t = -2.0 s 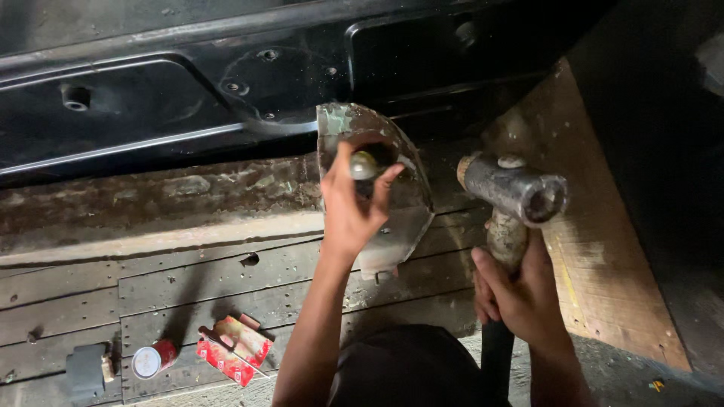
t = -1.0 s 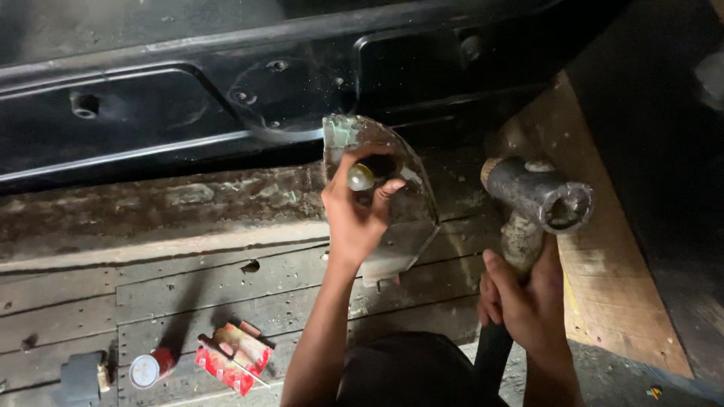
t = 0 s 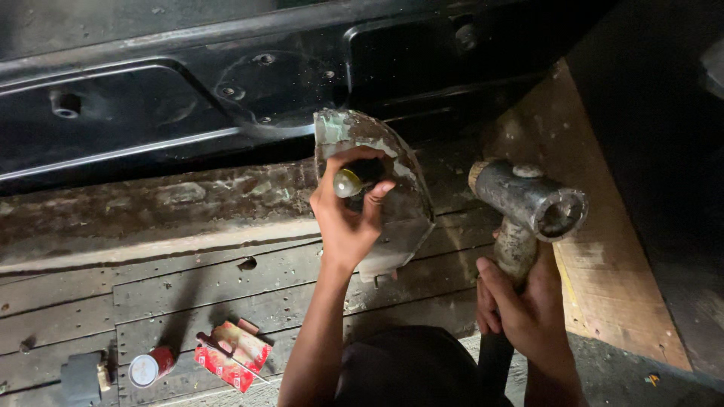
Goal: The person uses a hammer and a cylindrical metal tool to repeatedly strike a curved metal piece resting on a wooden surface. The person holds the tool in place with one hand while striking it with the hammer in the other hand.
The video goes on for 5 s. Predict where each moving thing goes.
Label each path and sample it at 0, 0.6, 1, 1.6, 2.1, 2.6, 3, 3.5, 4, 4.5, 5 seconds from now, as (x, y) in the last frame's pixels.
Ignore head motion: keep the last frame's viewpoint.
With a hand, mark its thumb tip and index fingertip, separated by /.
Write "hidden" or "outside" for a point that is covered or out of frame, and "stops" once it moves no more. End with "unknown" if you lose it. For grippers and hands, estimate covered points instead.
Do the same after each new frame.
metal-headed hammer with black grip: (517, 243) (530, 269) (503, 217) (504, 219) (503, 236) (468, 268) (509, 225) (504, 230) (495, 231) (520, 245) (524, 232)
chisel with black and yellow handle: (354, 180) (396, 166) (384, 160) (366, 169) (361, 176) (396, 179) (364, 177) (359, 183) (382, 173) (410, 142) (387, 146)
left hand: (392, 175)/(371, 155) (409, 169)/(407, 140) (405, 157)/(391, 136) (398, 162)/(383, 144) (386, 174)/(376, 151) (406, 187)/(401, 151) (400, 168)/(371, 145) (391, 171)/(373, 157) (406, 162)/(386, 148) (413, 155)/(409, 118) (396, 158)/(390, 132)
right hand: (484, 262)/(497, 225) (481, 280)/(493, 238) (473, 230)/(502, 186) (479, 238)/(510, 189) (475, 256)/(499, 211) (433, 286)/(443, 254) (479, 245)/(510, 192) (476, 251)/(494, 210) (468, 252)/(489, 205) (485, 249)/(502, 214) (483, 248)/(495, 218)

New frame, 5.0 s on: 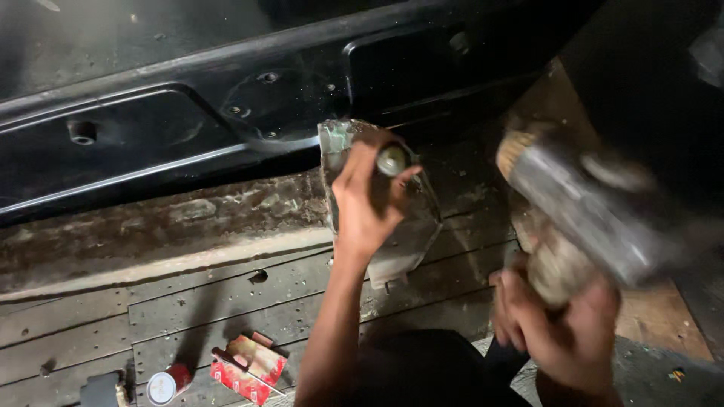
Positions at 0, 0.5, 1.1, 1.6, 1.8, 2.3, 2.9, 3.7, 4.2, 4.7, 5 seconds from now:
metal-headed hammer with black grip: (560, 258) (508, 226) (515, 227) (527, 241) (547, 249) (577, 240) (539, 241) (531, 254) (531, 259) (578, 279) (531, 247)
chisel with black and yellow handle: (391, 161) (365, 161) (363, 178) (406, 165) (434, 161) (438, 154) (392, 168) (402, 173) (396, 171) (432, 160) (433, 163)
left hand: (402, 173)/(394, 145) (393, 158)/(373, 130) (386, 184)/(372, 155) (424, 171)/(406, 138) (438, 174)/(430, 134) (438, 170)/(430, 130) (424, 169)/(397, 142) (428, 174)/(405, 143) (424, 171)/(397, 143) (437, 178)/(427, 134) (428, 169)/(421, 122)
right hand: (510, 277)/(523, 240) (476, 247)/(491, 207) (487, 256)/(496, 215) (494, 269)/(506, 230) (504, 277)/(508, 238) (537, 272)/(550, 235) (509, 269)/(517, 232) (500, 284)/(505, 244) (501, 292)/(507, 242) (516, 306)/(526, 237) (497, 265)/(517, 198)

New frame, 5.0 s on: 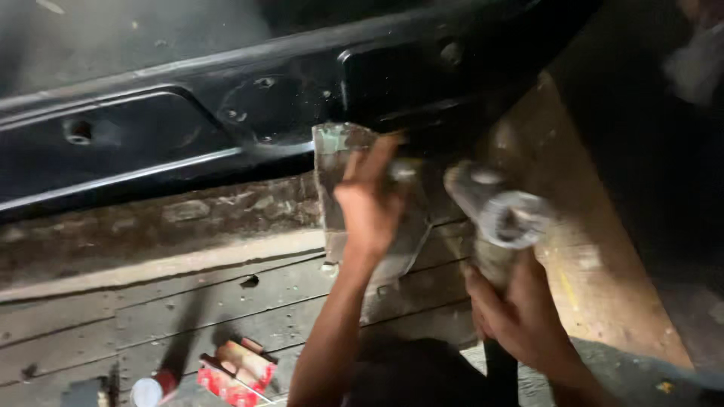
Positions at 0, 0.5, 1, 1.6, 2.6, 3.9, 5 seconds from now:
metal-headed hammer with black grip: (496, 251) (495, 252) (493, 250) (509, 233) (567, 222) (664, 217) (526, 214)
chisel with black and yellow handle: (403, 172) (354, 187) (387, 190) (404, 187) (448, 201) (438, 192) (431, 207)
left hand: (399, 178)/(390, 134) (383, 200)/(350, 169) (409, 206)/(385, 156) (397, 208)/(410, 179) (445, 218)/(448, 184) (449, 209)/(432, 177) (445, 222)/(442, 183)
right hand: (465, 269)/(483, 205) (474, 283)/(492, 223) (474, 279)/(477, 241) (513, 251)/(491, 191) (578, 243)/(529, 192) (685, 260)/(631, 193) (519, 232)/(515, 261)

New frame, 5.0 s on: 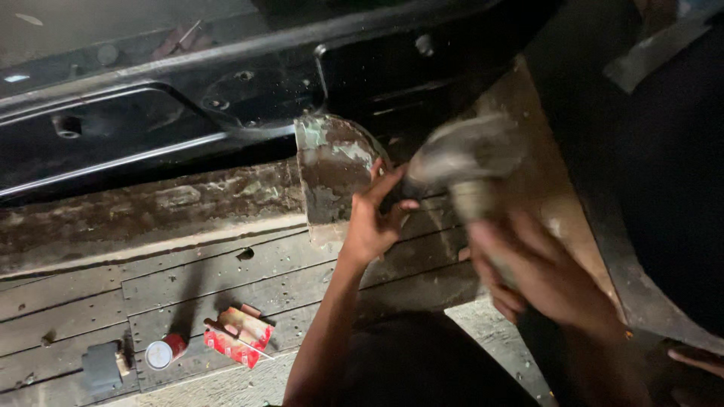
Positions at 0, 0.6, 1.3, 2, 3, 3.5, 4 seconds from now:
metal-headed hammer with black grip: (481, 203) (510, 205) (434, 196) (398, 196) (351, 198) (363, 201) (379, 193)
chisel with black and yellow handle: (398, 190) (389, 168) (334, 185) (308, 213) (265, 217) (250, 215) (279, 182)
left hand: (412, 205)/(410, 168) (396, 184)/(394, 162) (351, 199)/(322, 164) (341, 200)/(294, 195) (295, 201)/(250, 201) (283, 200)/(232, 196) (312, 185)/(256, 171)
right hand: (472, 222)/(469, 245) (511, 217)/(485, 192) (411, 212)/(428, 164) (374, 206)/(382, 162) (326, 212)/(332, 168) (342, 209)/(349, 183) (363, 203)/(363, 180)

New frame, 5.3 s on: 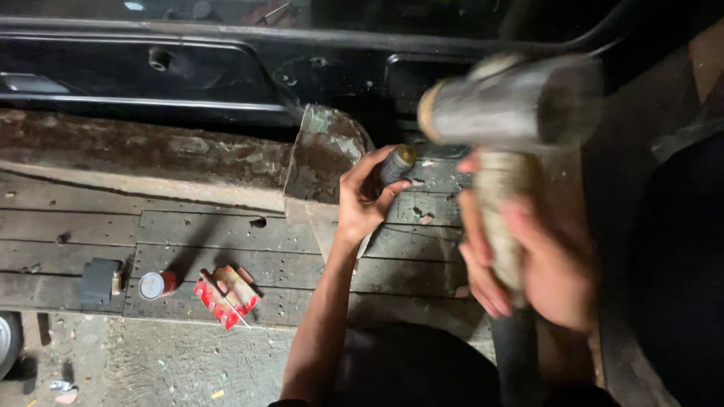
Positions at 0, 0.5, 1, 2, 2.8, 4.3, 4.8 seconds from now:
metal-headed hammer with black grip: (506, 198) (517, 191) (488, 203) (534, 191) (466, 194) (463, 205) (524, 207)
chisel with black and yellow handle: (396, 165) (367, 162) (355, 174) (360, 155) (389, 168) (400, 167) (375, 155)
left hand: (405, 185)/(398, 149) (386, 181)/(368, 145) (380, 189)/(354, 155) (383, 172)/(361, 132) (406, 182)/(404, 135) (412, 188)/(412, 145) (394, 176)/(375, 134)
right hand: (516, 190)/(453, 156) (531, 181)/(484, 170) (496, 195)/(462, 186) (553, 178)/(487, 150) (473, 181)/(433, 179) (477, 194)/(442, 196) (542, 201)/(499, 196)

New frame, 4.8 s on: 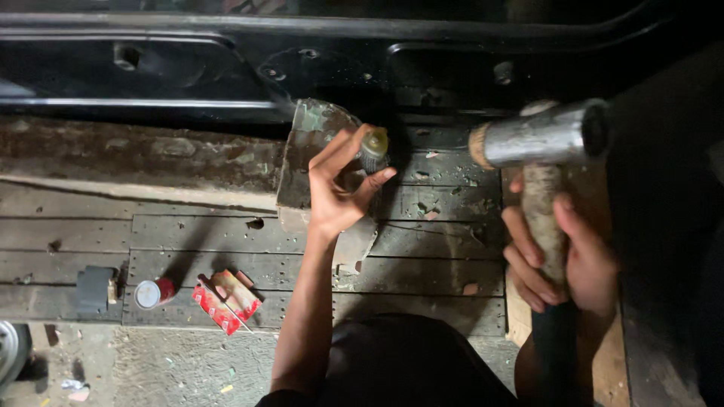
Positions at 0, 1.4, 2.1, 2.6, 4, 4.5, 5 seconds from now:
metal-headed hammer with black grip: (543, 209) (494, 205) (485, 196) (485, 183) (491, 198) stops
chisel with black and yellow handle: (374, 150) (347, 135) (379, 132) (395, 149) (363, 125) (349, 122) (348, 123)
left hand: (395, 173)/(373, 127) (377, 156)/(362, 122) (398, 156)/(382, 107) (396, 171)/(403, 140) (384, 145)/(361, 102) (377, 139)/(356, 101) (377, 139)/(353, 102)
right hand: (565, 202)/(514, 196) (510, 199)/(469, 199) (499, 188)/(460, 190) (494, 164)/(447, 168) (504, 185)/(466, 190) stops

